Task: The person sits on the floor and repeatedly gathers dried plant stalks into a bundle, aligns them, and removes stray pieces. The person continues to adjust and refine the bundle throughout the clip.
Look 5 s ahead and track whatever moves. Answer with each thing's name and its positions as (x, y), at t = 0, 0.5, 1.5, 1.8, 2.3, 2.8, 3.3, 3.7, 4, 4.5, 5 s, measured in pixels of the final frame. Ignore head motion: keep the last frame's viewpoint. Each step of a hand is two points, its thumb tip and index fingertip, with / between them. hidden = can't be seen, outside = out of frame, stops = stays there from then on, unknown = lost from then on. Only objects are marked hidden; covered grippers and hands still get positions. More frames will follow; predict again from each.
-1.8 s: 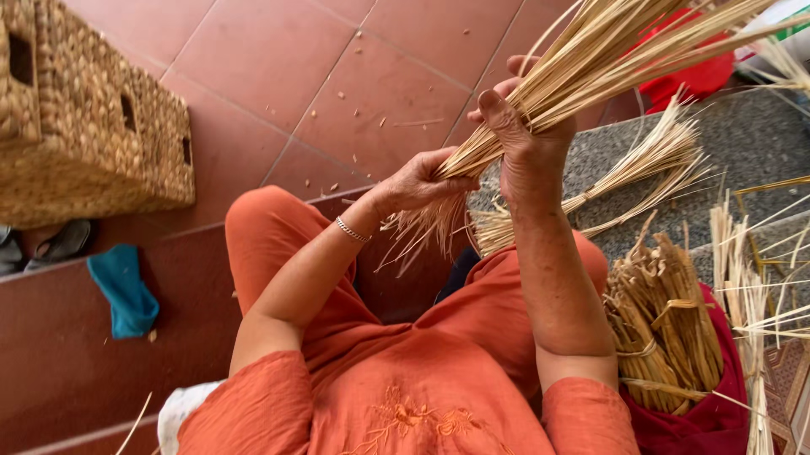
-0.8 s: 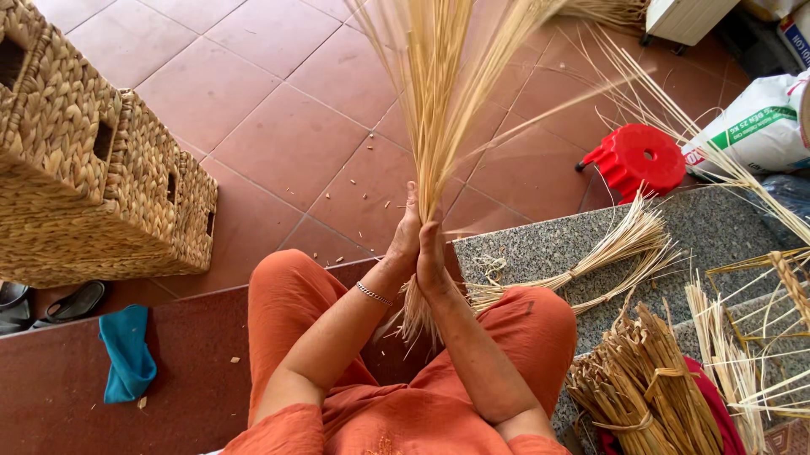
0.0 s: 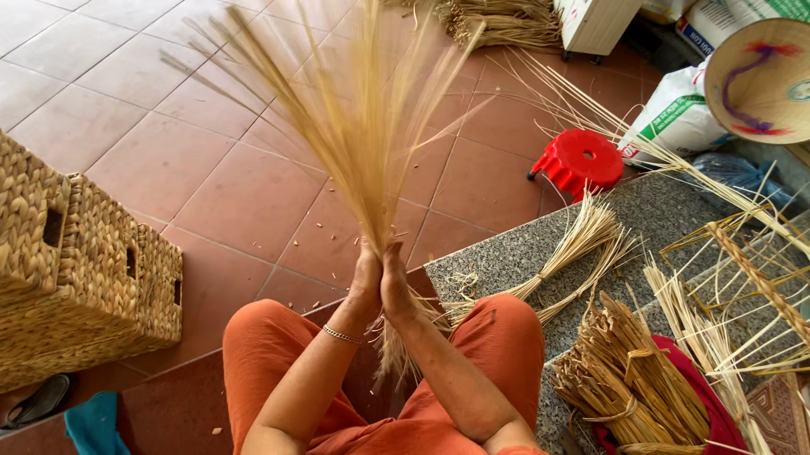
large bundle of dried stalks: (375, 209) (376, 201) (382, 192) (397, 187) (381, 182) (437, 157) (437, 190) (425, 199) (440, 193) (413, 229) (418, 192)
left hand: (361, 232)/(402, 222) (374, 238)/(407, 232) (371, 232)/(394, 231) (388, 241)/(399, 218) (395, 230)/(392, 225) (425, 264)/(417, 241) (422, 271)/(409, 246) (360, 232)/(372, 186) (369, 173)/(400, 162) (363, 202)/(389, 191) (379, 214)/(420, 201)
right hand: (407, 242)/(386, 232) (409, 229)/(387, 217) (406, 231)/(377, 227) (406, 224)/(397, 215) (407, 222)/(401, 203) (385, 180)/(393, 161) (394, 169)/(406, 179) (380, 221)/(384, 212) (395, 218)/(396, 211) (367, 271)/(376, 249) (417, 220)/(402, 224)

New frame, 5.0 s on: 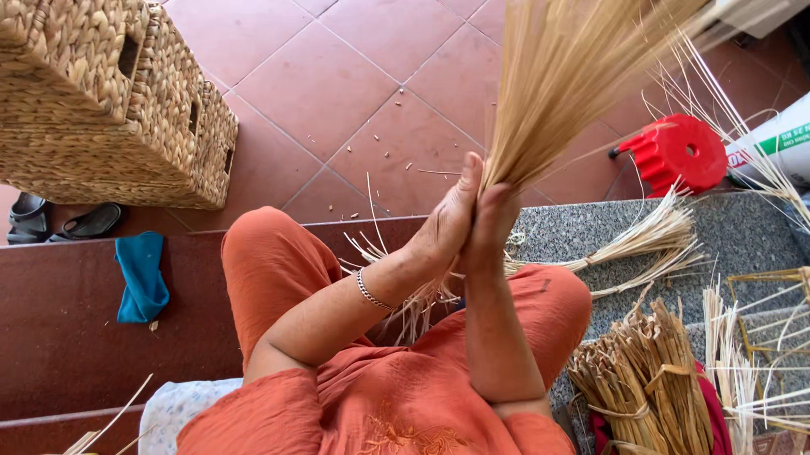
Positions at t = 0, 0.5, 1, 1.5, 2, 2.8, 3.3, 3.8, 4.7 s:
large bundle of dried stalks: (516, 152) (505, 158) (486, 175) (497, 155) (482, 141) (489, 145) (504, 138) (584, 215) (496, 213)
left hand: (471, 164)/(513, 162) (472, 154)/(503, 155) (462, 134)/(498, 156) (462, 155)/(495, 146) (452, 139)/(488, 136) (510, 194)/(502, 166) (551, 135)/(547, 134) (515, 225)/(524, 129) (448, 260)/(439, 217)
right hand: (505, 182)/(479, 179) (514, 170)/(543, 149) (526, 191)/(500, 151) (491, 160)/(521, 141) (517, 154)/(493, 121) (539, 178)/(535, 140) (429, 243)/(441, 202) (542, 208)/(532, 213) (430, 215)/(440, 207)

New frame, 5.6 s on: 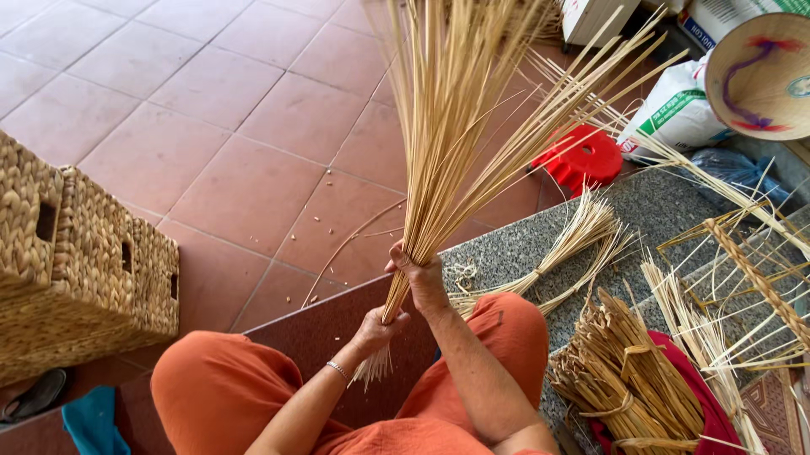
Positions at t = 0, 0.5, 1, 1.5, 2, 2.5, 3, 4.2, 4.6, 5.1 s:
large bundle of dried stalks: (430, 209) (403, 211) (384, 217) (391, 229) (403, 236) (375, 244) (382, 240) (391, 232) (387, 238) (375, 241)
few thin stray stalks: hidden hidden hidden (473, 168) (491, 179) (513, 212) (510, 192) (513, 193) (479, 184) (531, 201)
left hand: (409, 317)/(403, 320) (398, 303)/(397, 305) (388, 291)/(388, 300) (385, 309)/(384, 315) (389, 317)/(387, 324) (377, 313)/(377, 320) (381, 312)/(380, 317) (386, 312)/(384, 316) (387, 308)/(385, 312) (378, 303)/(375, 308)
right hand: (394, 251)/(394, 252) (374, 259)/(373, 262) (483, 201)/(494, 191) (475, 164)/(489, 148) (490, 166)/(492, 163) (615, 166)/(602, 167) (592, 175)/(558, 146) (474, 187)/(472, 192) (448, 199)/(441, 184) (596, 172)/(584, 167)

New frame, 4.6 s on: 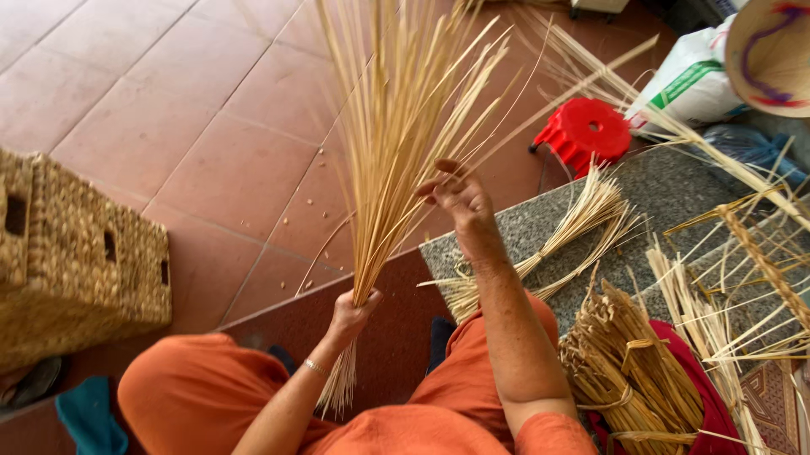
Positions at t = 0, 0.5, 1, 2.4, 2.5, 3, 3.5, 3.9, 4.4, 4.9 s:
large bundle of dried stalks: (378, 221) (366, 225) (279, 202) (347, 193) (347, 189) (341, 181) (373, 195) (394, 198) (393, 198) (343, 189)
few thin stray stalks: (475, 171) (528, 187) (589, 201) (422, 176) (410, 190) (461, 175) (496, 186) (507, 179) (460, 181) (437, 192)
left hand: (378, 295)/(377, 298) (370, 289)/(367, 293) (325, 275)/(325, 277) (374, 251)/(383, 248) (377, 253)/(384, 252) (372, 247)/(380, 247) (384, 265)/(390, 267) (395, 276)/(399, 276) (400, 280)/(402, 283) (368, 252)/(376, 251)
right hand: (440, 187)/(433, 170) (603, 157)/(591, 151) (627, 195)/(620, 192) (381, 218)/(380, 217) (383, 219)/(380, 217) (460, 164)/(450, 164) (463, 181)/(469, 157) (465, 176)/(466, 173) (426, 190)/(418, 185) (418, 194)/(410, 199)

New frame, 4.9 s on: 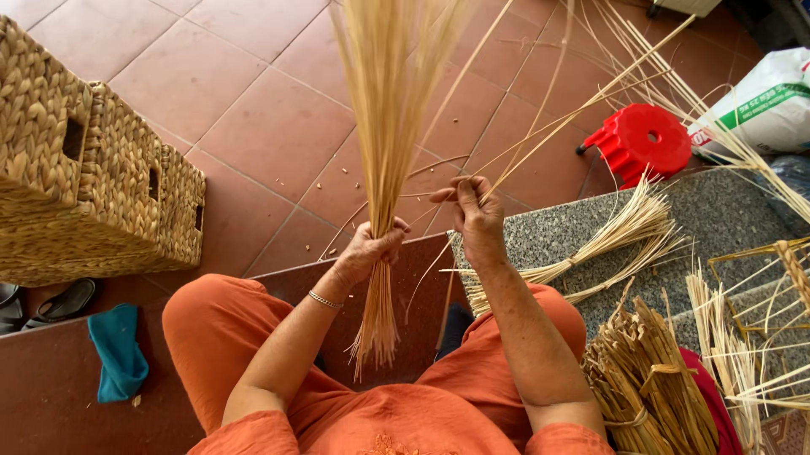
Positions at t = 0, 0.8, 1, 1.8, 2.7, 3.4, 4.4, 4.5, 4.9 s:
large bundle of dried stalks: (385, 164) (307, 173) (290, 175) (330, 179) (411, 157) (425, 167) (402, 162) stops
few thin stray stalks: (487, 183) (573, 218) (620, 228) (595, 305) (627, 281) stops
few thin stray stalks: hidden hidden hidden hidden hidden hidden (528, 141) (530, 141) (503, 145)
left hand: (400, 232)/(407, 233) (358, 224)/(362, 221) (334, 220)/(337, 218) (357, 244)/(360, 242) (403, 223)/(410, 229) (403, 251)/(410, 256) (390, 248)/(399, 248) stops
right hand: (462, 181)/(452, 185) (547, 181)/(529, 173) (634, 203)/(621, 196) (579, 272)/(593, 267) (577, 188)/(575, 185) (530, 133)/(544, 109) (525, 137)/(520, 143) (530, 138)/(524, 137) (489, 149)/(468, 152)

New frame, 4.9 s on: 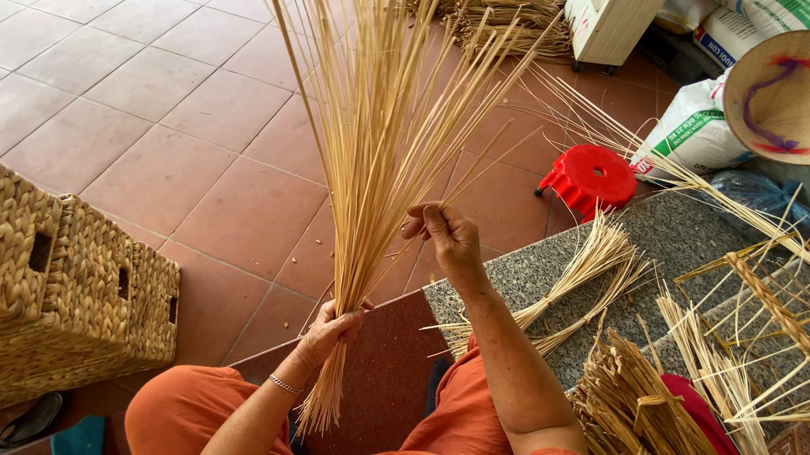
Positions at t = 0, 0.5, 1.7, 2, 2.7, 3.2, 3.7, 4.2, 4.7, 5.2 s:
large bundle of dried stalks: (361, 227) (362, 231) (394, 227) (399, 226) (404, 232) (419, 228) (439, 234) (441, 235) (412, 227) (402, 222)
few thin stray stalks: (440, 206) (437, 216) (481, 239) (472, 230) (474, 237) (509, 207) (498, 207) (498, 220) (471, 215) (459, 218)
left hand: (358, 310)/(369, 308) (359, 301)/(366, 314) (370, 309)/(370, 312) (372, 308)/(369, 303) (375, 312)/(376, 313) (373, 309)/(373, 321) (380, 317)/(371, 320) (379, 319)/(371, 321) (380, 313)/(377, 317) (376, 306)/(375, 306)
right hand: (429, 211)/(412, 216) (441, 201)/(422, 208) (493, 207)/(457, 204) (480, 202)/(443, 200) (483, 204)/(457, 192) (507, 191)/(486, 185) (483, 191)/(478, 171) (469, 197)/(467, 205) (455, 202)/(431, 219) (434, 209)/(416, 219)

